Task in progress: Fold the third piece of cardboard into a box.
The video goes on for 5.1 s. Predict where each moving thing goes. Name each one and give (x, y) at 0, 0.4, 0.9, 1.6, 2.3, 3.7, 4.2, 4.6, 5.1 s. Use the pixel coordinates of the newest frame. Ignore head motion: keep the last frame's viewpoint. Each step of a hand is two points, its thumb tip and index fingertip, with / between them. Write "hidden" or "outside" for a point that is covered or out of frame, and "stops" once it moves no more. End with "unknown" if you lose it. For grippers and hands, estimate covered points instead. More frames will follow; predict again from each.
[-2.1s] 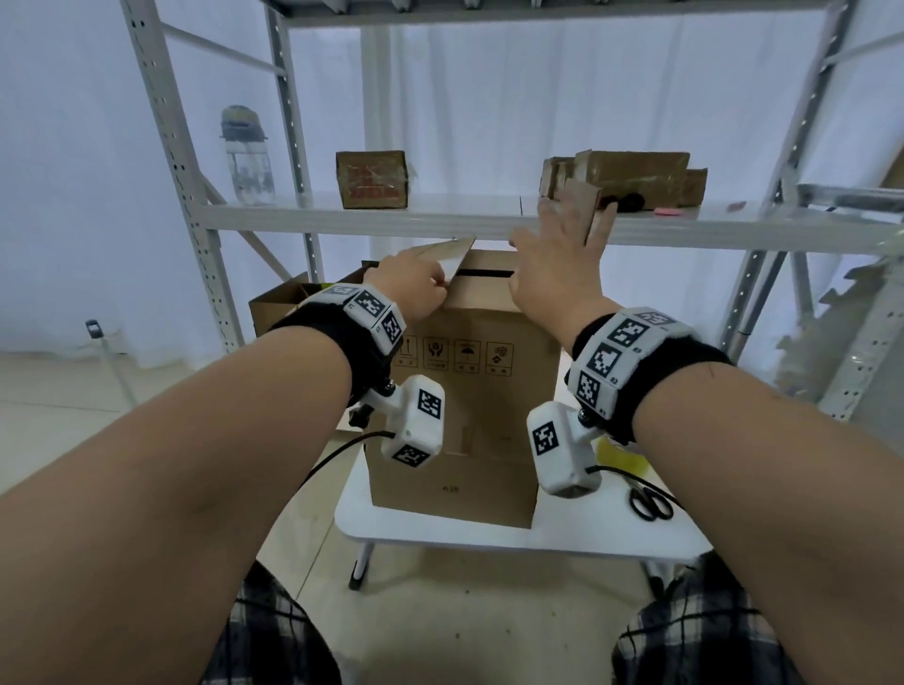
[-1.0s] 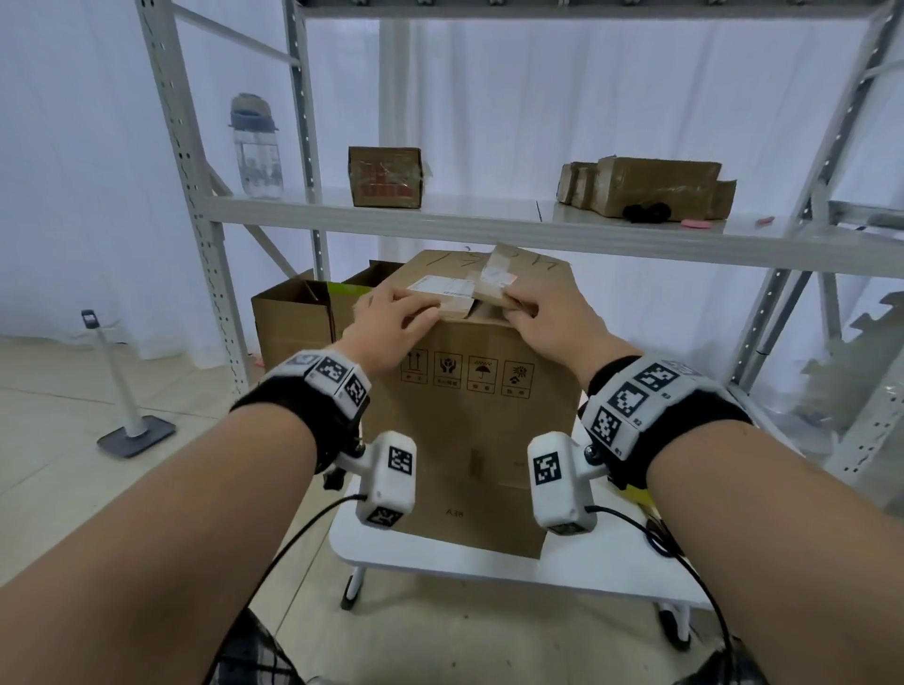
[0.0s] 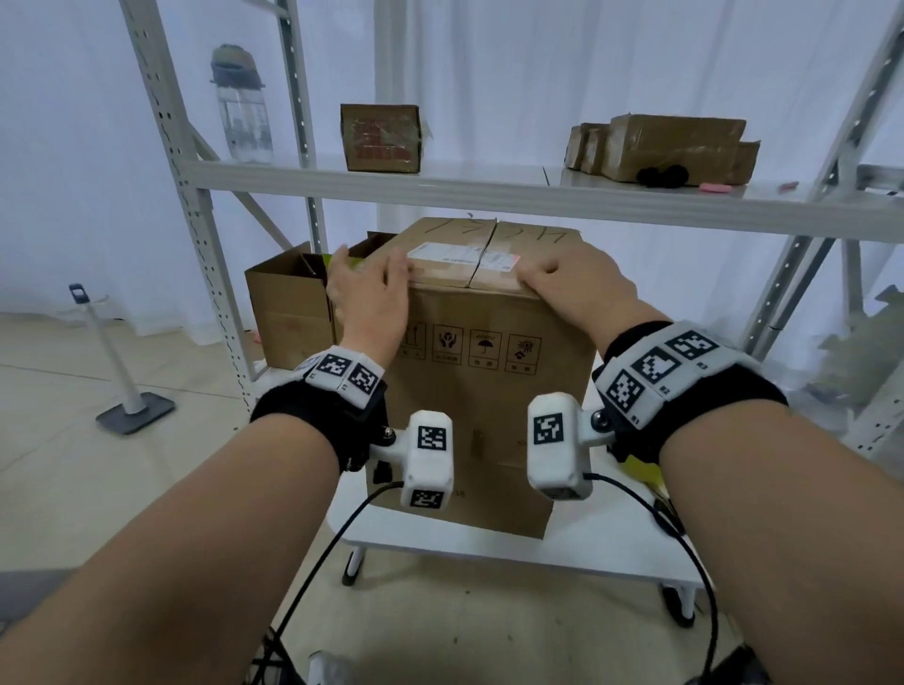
large brown cardboard box: (477, 379) (475, 376) (435, 356) (395, 354) (404, 375) (423, 362) (435, 355) (454, 345) (462, 341)
left hand: (404, 253)/(408, 265) (396, 264)/(353, 282) (375, 199)/(335, 215) (449, 306)/(416, 276) (458, 343)/(462, 351) (410, 346)/(375, 283) (441, 351)/(409, 294) (484, 371)/(488, 306) (474, 363)/(473, 297)
right hand: (524, 262)/(535, 298) (511, 270)/(570, 279) (520, 271)/(549, 301) (487, 380)/(475, 392) (492, 331)/(458, 379) (533, 342)/(530, 328) (544, 339)/(550, 362) (565, 354)/(563, 384) (532, 297)/(527, 313)

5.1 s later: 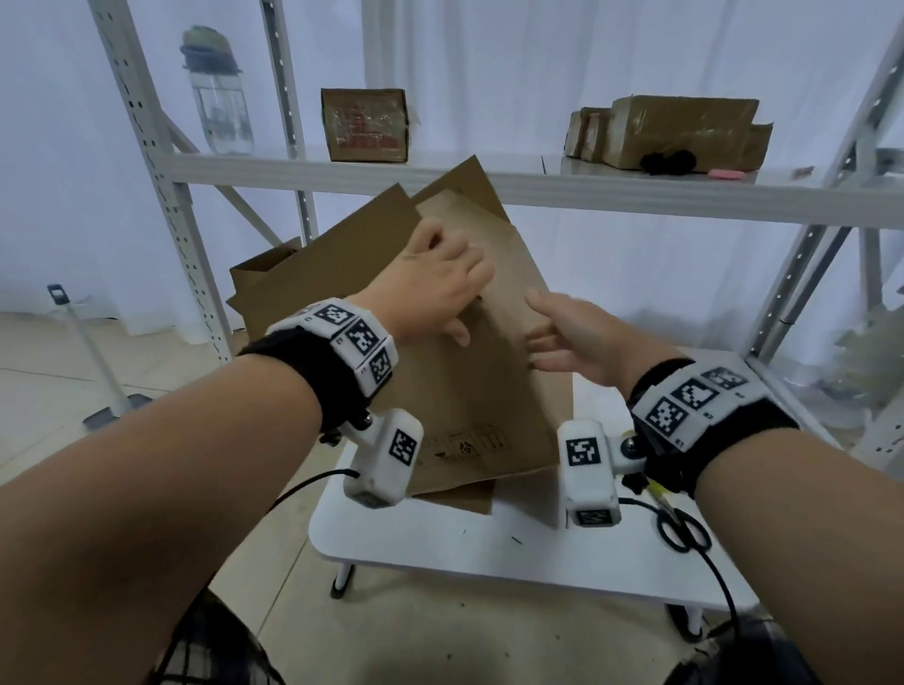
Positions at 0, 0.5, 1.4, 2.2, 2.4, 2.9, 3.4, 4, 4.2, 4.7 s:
large brown cardboard box: (445, 346) (423, 341) (453, 354) (454, 372) (461, 382) (469, 378) (487, 376) (450, 374) (440, 376) (463, 371)
left hand: (459, 370)/(457, 297) (474, 367)/(478, 312) (449, 277)/(431, 233) (427, 288)/(418, 303) (411, 285)/(406, 304) (417, 272)/(404, 287) (469, 280)/(443, 277) (469, 349)/(451, 291) (493, 422)/(474, 363) (509, 368)/(483, 365)
right hand: (523, 296)/(518, 314) (542, 353)/(532, 410) (533, 305)/(537, 292) (504, 326)/(484, 318) (448, 323)/(437, 298) (498, 261)/(511, 301) (547, 315)/(577, 309) (585, 291)/(595, 247) (560, 305)/(565, 272) (584, 327)/(596, 293)

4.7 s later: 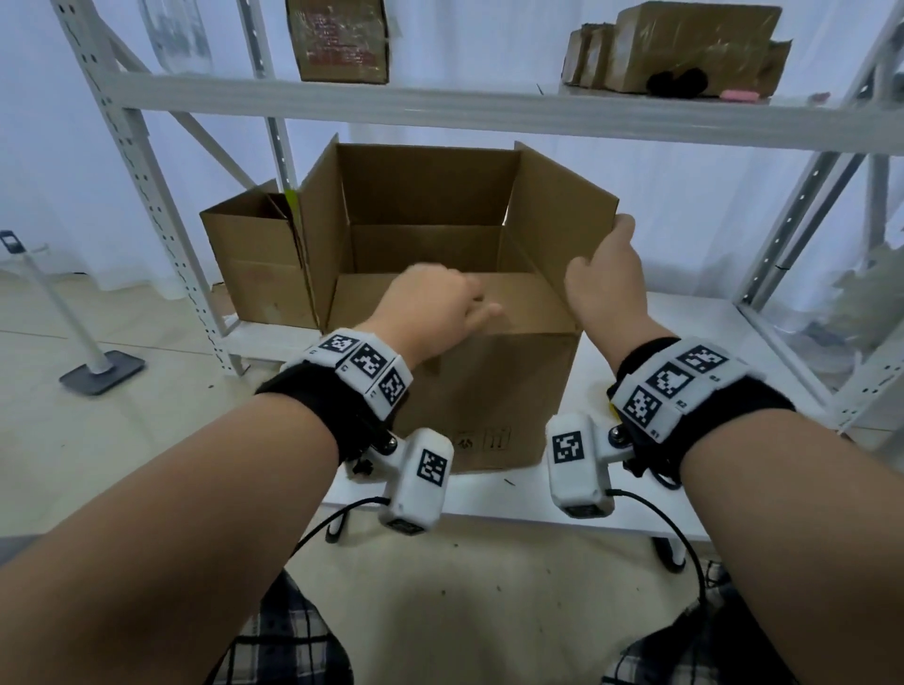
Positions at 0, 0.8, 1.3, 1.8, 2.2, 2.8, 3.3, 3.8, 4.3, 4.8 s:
large brown cardboard box: (455, 311) (464, 300) (468, 303) (458, 298) (444, 296) (474, 294) (464, 304) (473, 307) (464, 321) (461, 318)
left hand: (504, 305)/(476, 305) (424, 215)/(431, 205) (360, 218)/(373, 178) (376, 225)/(374, 171) (359, 237)/(301, 182) (394, 225)/(370, 210) (451, 297)/(474, 253) (484, 302)/(461, 245) (472, 305)/(458, 283) (393, 268)/(367, 210)
right hand: (585, 261)/(599, 223) (525, 268)/(593, 197) (414, 289)/(427, 250) (409, 231)/(401, 233) (585, 179)/(574, 222) (489, 244)/(563, 217) (494, 249)/(565, 182) (588, 261)/(605, 216) (549, 250)/(571, 219) (545, 266)/(559, 231)

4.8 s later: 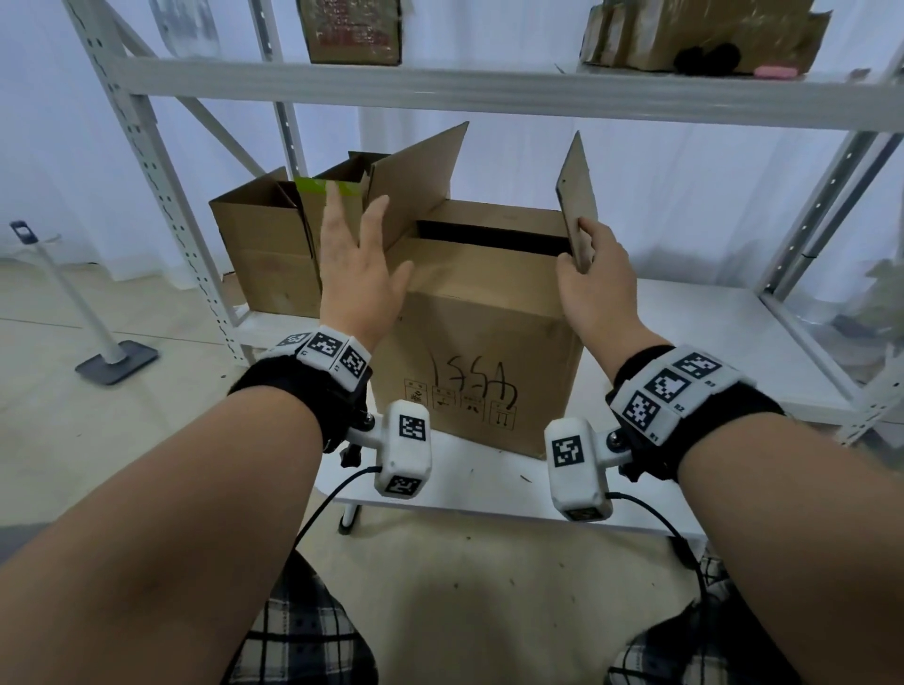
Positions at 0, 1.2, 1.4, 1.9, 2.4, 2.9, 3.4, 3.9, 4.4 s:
large brown cardboard box: (477, 311) (494, 326) (504, 330) (506, 327) (503, 326) (490, 306) (483, 292) (473, 293) (475, 301)
left hand: (407, 258)/(380, 197) (447, 278)/(440, 271) (475, 291)/(447, 268) (483, 294)/(450, 268) (477, 290)/(448, 265) (465, 268)/(445, 249) (468, 255)/(417, 237) (470, 273)/(441, 252) (451, 286)/(443, 257)
right hand: (567, 256)/(582, 218) (541, 253)/(562, 232) (537, 270)/(566, 244) (545, 271)/(531, 278) (531, 287)/(571, 266) (505, 276)/(556, 258) (515, 279)/(537, 265) (514, 255)/(534, 230) (542, 233)/(573, 213)

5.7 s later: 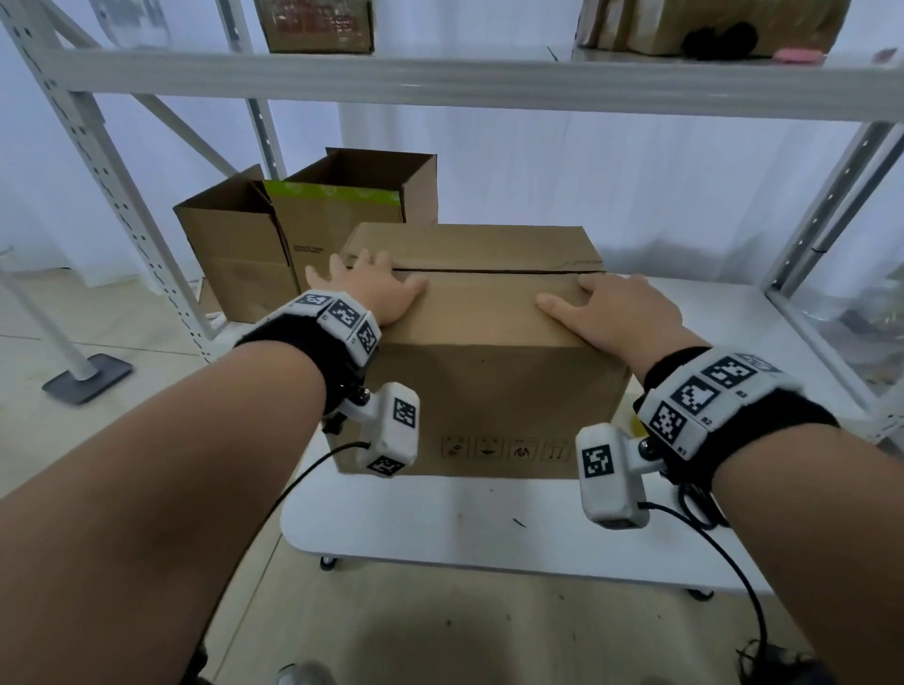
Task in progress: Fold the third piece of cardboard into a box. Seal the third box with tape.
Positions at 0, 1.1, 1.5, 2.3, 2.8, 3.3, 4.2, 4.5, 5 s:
large brown cardboard box: (480, 346) (466, 359) stops
yellow tape roll: (638, 425) (680, 432) (665, 408) (570, 205) (446, 242) (434, 221) (436, 209) (440, 219) (447, 219)
left hand: (423, 276)/(386, 264) (603, 436)/(577, 445) (616, 427)/(603, 428) (506, 241)/(494, 216) (430, 232)/(435, 196) (439, 200)/(421, 180) (446, 178)/(417, 161) (450, 196)/(419, 165) (451, 204)/(432, 202)
right hand: (543, 291)/(576, 285) (665, 432)/(672, 433) (689, 417)/(658, 402) (596, 196)/(589, 214) (448, 262)/(475, 264) (469, 226)/(473, 231) (474, 218)/(470, 226) (473, 217)/(474, 229) (485, 194)/(482, 192)

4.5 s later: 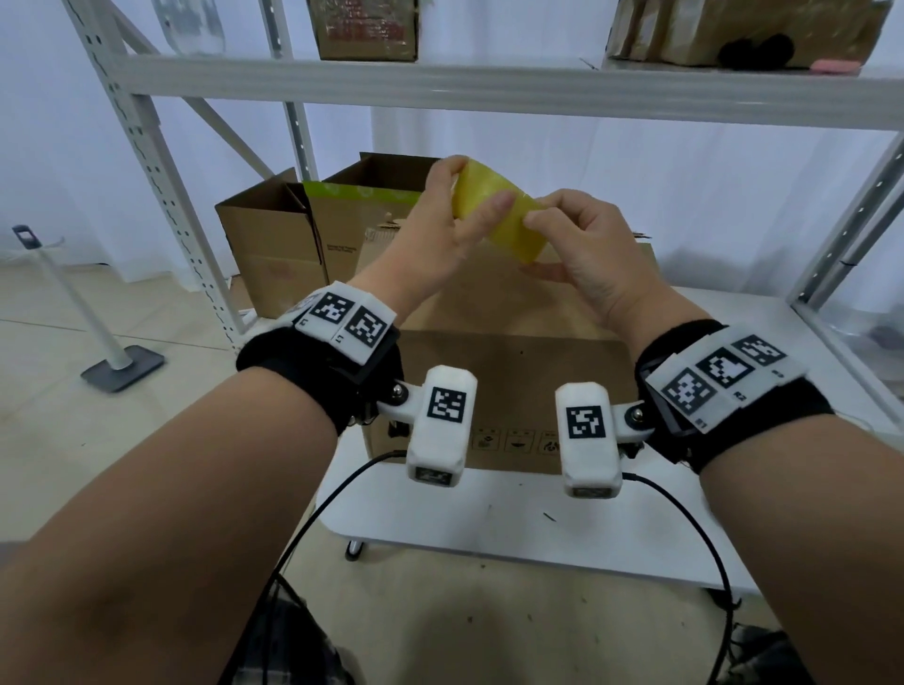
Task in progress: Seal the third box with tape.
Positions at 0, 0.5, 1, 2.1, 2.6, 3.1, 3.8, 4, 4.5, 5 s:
yellow tape roll: (499, 210) (505, 211) (514, 223) (521, 236) (520, 241) (521, 240) (529, 232) (529, 232) (534, 235) (533, 238)
left hand: (503, 191)/(470, 163) (505, 198)/(482, 198) (517, 221)/(500, 240) (495, 235)/(491, 262) (505, 228)/(481, 262) (521, 217)/(486, 262) (492, 219)/(507, 237) (502, 206)/(510, 229) (491, 233)/(508, 248) (496, 225)/(510, 252)
right hand: (524, 212)/(525, 223) (536, 190)/(532, 189) (531, 183)/(530, 162) (551, 183)/(539, 173) (555, 188)/(539, 183) (562, 185)/(544, 184) (516, 206)/(553, 193) (516, 203)/(550, 194) (519, 209)/(553, 194) (516, 217)/(552, 197)

